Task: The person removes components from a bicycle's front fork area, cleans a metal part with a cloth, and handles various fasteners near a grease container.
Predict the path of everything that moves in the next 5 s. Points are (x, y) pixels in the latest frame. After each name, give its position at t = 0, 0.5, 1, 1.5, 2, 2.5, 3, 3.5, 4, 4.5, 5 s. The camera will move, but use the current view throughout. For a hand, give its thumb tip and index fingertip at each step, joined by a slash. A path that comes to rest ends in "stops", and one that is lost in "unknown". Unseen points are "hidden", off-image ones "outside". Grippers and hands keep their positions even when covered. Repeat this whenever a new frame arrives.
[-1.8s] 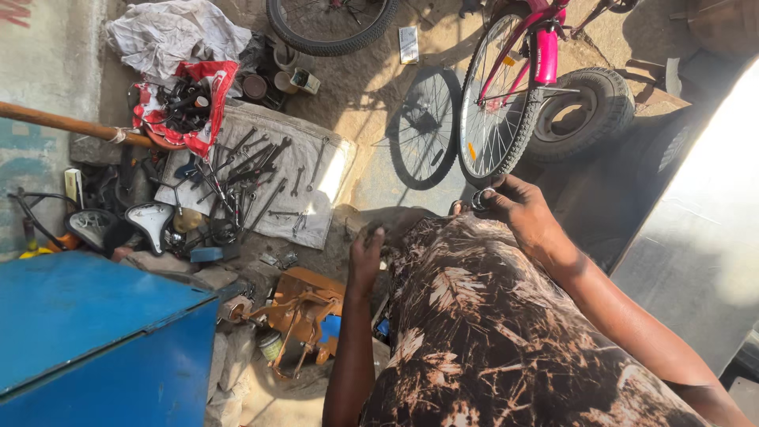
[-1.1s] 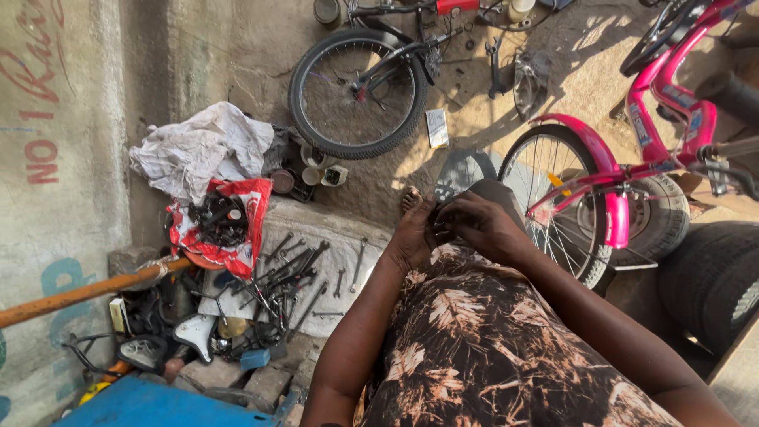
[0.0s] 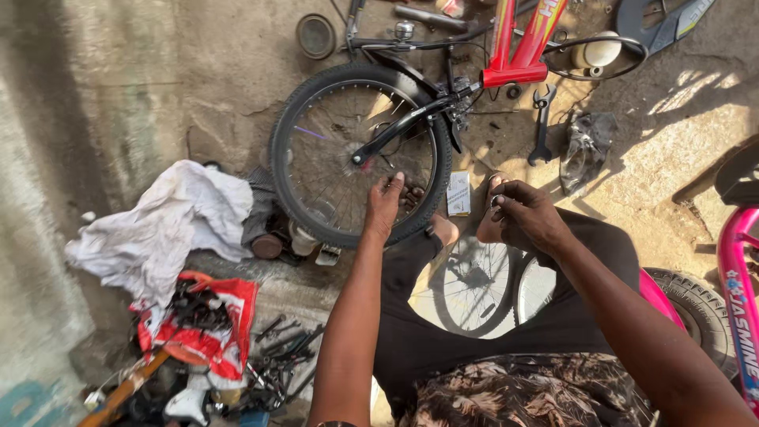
bicycle front wheel with black fork and mudguard: (362, 155) (339, 171) (324, 169) (280, 166) (248, 107) (308, 127) (307, 132) (311, 142) (302, 132) (301, 138) (312, 147)
metal bearing ring: (390, 181) hidden hidden hidden hidden hidden (319, 107) (377, 80) (346, 76) (332, 102) (346, 122)
metal bearing ring: (497, 211) (451, 140) (454, 75) (519, 67) (516, 118) (487, 132) (475, 136) (486, 128) (501, 127) (494, 125) (429, 103)
left hand: (400, 175)/(398, 179) (391, 133)/(378, 121) (377, 140)/(375, 137) (317, 161)/(311, 154) (278, 124)/(278, 117) (329, 121)/(332, 106) (325, 125)/(327, 112) (399, 105)/(382, 75) (364, 98)/(347, 77) (370, 110)/(334, 101) (383, 124)/(351, 122)
right hand: (501, 200)/(494, 198) (446, 147)/(445, 144) (448, 77)/(447, 68) (511, 75)/(524, 54) (505, 123)/(516, 107) (480, 144)/(488, 122) (473, 150)/(474, 127) (483, 140)/(486, 120) (497, 138)/(502, 120) (490, 136)/(494, 119) (424, 86)/(421, 90)

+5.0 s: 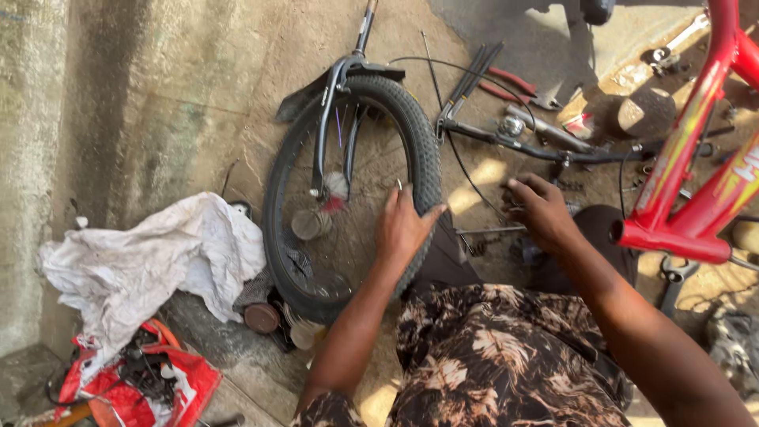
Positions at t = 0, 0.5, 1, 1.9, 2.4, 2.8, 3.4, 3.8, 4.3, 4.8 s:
bicycle front wheel with black fork and mudguard: (350, 193) (366, 208) (353, 192) (361, 151) (381, 171) (409, 191) (405, 182) (397, 186) (398, 181) (396, 189)
metal bearing ring: (398, 185) hidden hidden hidden hidden (469, 231) (474, 273) (465, 274) (476, 266) (482, 259)
metal bearing ring: (512, 206) hidden hidden hidden hidden hidden (582, 387) (567, 370) (542, 379) (530, 370)
round grease tin: hidden hidden hidden (548, 326) (602, 339) (593, 340) stops
round metal tin lid: hidden hidden hidden (558, 340) (607, 342) (597, 342) stops
left hand: (441, 207)/(404, 187) (352, 140)/(333, 147) (345, 129)/(337, 131) (388, 159)/(390, 151) (402, 195)/(414, 185) (468, 263)/(471, 249) (464, 296)/(464, 290) (458, 309)/(471, 290) (468, 281)/(477, 277) (472, 276)/(483, 270)
right hand: (514, 183)/(507, 187) (415, 105)/(418, 109) (409, 111)/(420, 103) (591, 359)/(585, 347) (611, 353)/(610, 353) (589, 370)/(593, 377) (567, 360)/(580, 358) (552, 353)/(573, 337) (529, 361)/(546, 343) (516, 352)/(533, 332)

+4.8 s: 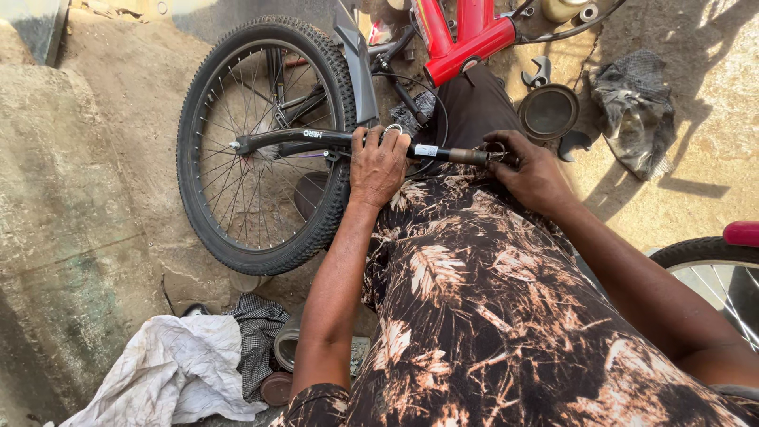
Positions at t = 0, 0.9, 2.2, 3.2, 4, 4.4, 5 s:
bicycle front wheel with black fork and mudguard: (268, 145) (266, 142) (259, 148) (254, 151) (258, 150) (258, 149) (255, 156)
metal bearing ring: (492, 153) (419, 144) (419, 144) (419, 144) hidden hidden hidden
round grease tin: (548, 114) (548, 114) (544, 129) (536, 122) stops
round metal tin lid: (549, 111) (549, 111) (550, 121) (620, 110) (616, 130) stops
left hand: (403, 153)/(403, 138) (415, 155)/(404, 138) (408, 150)/(404, 137) (406, 151)/(405, 131) (418, 162)/(411, 127) (407, 159)/(411, 126) (435, 141)/(429, 114)
right hand: (491, 168)/(486, 139) (531, 116)/(533, 105) (526, 124)/(563, 100) (597, 107)/(640, 90) (535, 141)/(538, 108) (541, 153)/(522, 118) (537, 155)/(559, 130)

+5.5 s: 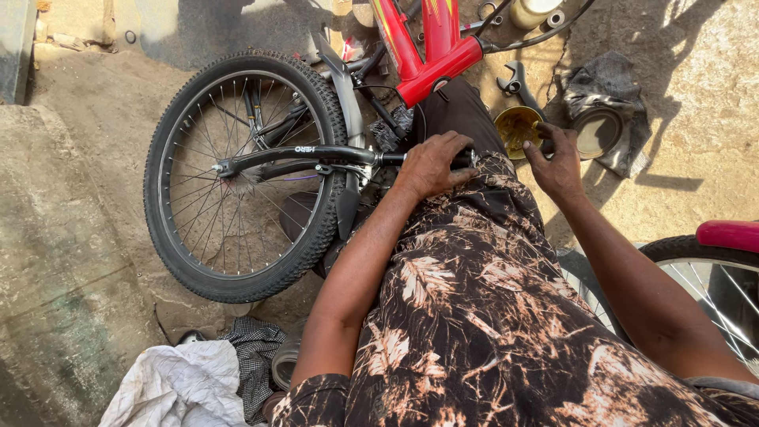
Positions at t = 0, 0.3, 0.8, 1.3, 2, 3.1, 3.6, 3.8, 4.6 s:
bicycle front wheel with black fork and mudguard: (247, 176) (256, 170) (264, 176) stops
metal bearing ring: hidden (470, 150) (445, 122) (436, 123) (436, 134) (355, 176) (342, 178) stops
left hand: (475, 173)/(469, 142) (476, 166)/(464, 137) (450, 133)/(448, 116) (439, 142)/(436, 113) (433, 156)/(435, 121) (359, 185)/(356, 170) (346, 186)/(345, 172) stops
right hand: (526, 147)/(539, 128) (516, 137)/(521, 117) (487, 143)/(482, 112) (456, 163)/(455, 116) (460, 158)/(453, 113) (437, 35)/(409, 44) (413, 28)/(390, 31) (421, 33)/(382, 42) (438, 7)/(385, 35)

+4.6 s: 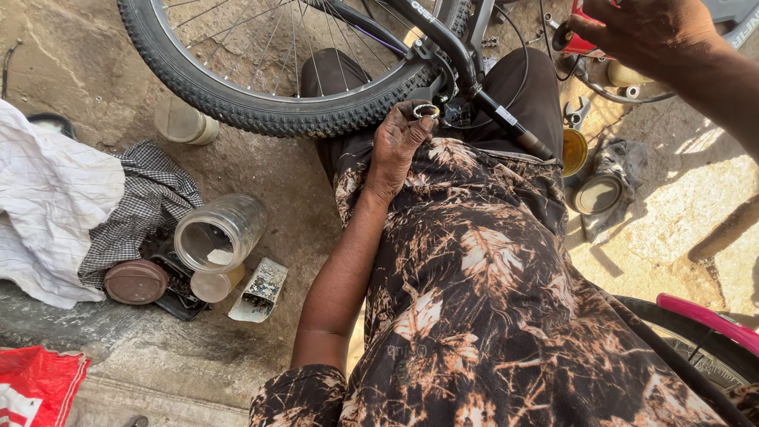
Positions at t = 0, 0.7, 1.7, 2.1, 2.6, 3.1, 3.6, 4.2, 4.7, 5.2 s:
right hand: (640, 33)/(575, 11) (602, 23)/(559, 31) (569, 65)/(561, 22) (605, 32)/(568, 26) (592, 54)/(572, 19) (583, 79)/(563, 20) (559, 84)/(574, 56) (571, 55)/(574, 20) (582, 52)/(571, 40) (602, 20)/(579, 22)

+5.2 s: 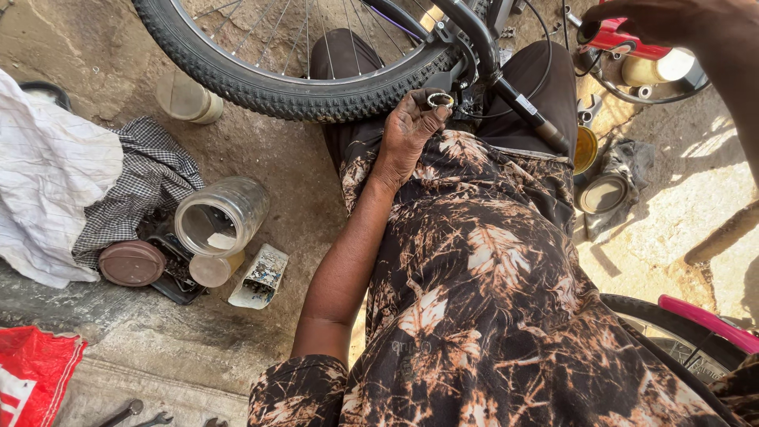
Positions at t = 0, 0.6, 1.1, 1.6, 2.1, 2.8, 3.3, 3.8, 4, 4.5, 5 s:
metal bearing ring: (440, 101) (439, 103) (437, 103) (436, 102) (435, 104) (434, 102) (433, 100) (435, 102) (436, 101) (434, 103) (483, 132)
left hand: (445, 112)/(443, 98) (442, 114)/(440, 99) (441, 115)/(439, 100) (439, 113)/(437, 97) (439, 115)/(436, 99) (437, 113)/(436, 97) (436, 112)/(434, 96) (438, 113)/(436, 97) (438, 112)/(436, 96) (438, 115)/(434, 100) (480, 151)/(483, 119)
right hand: (621, 17)/(596, 18) (584, 27)/(606, 1) (611, 27)/(580, 20) (657, 31)/(612, 4) (600, 35)/(586, 24) (624, 70)/(591, 39) (638, 53)/(614, 36) (614, 25)/(607, 31) (600, 36)/(608, 37) (573, 44)/(660, 12) (497, 167)/(478, 118)

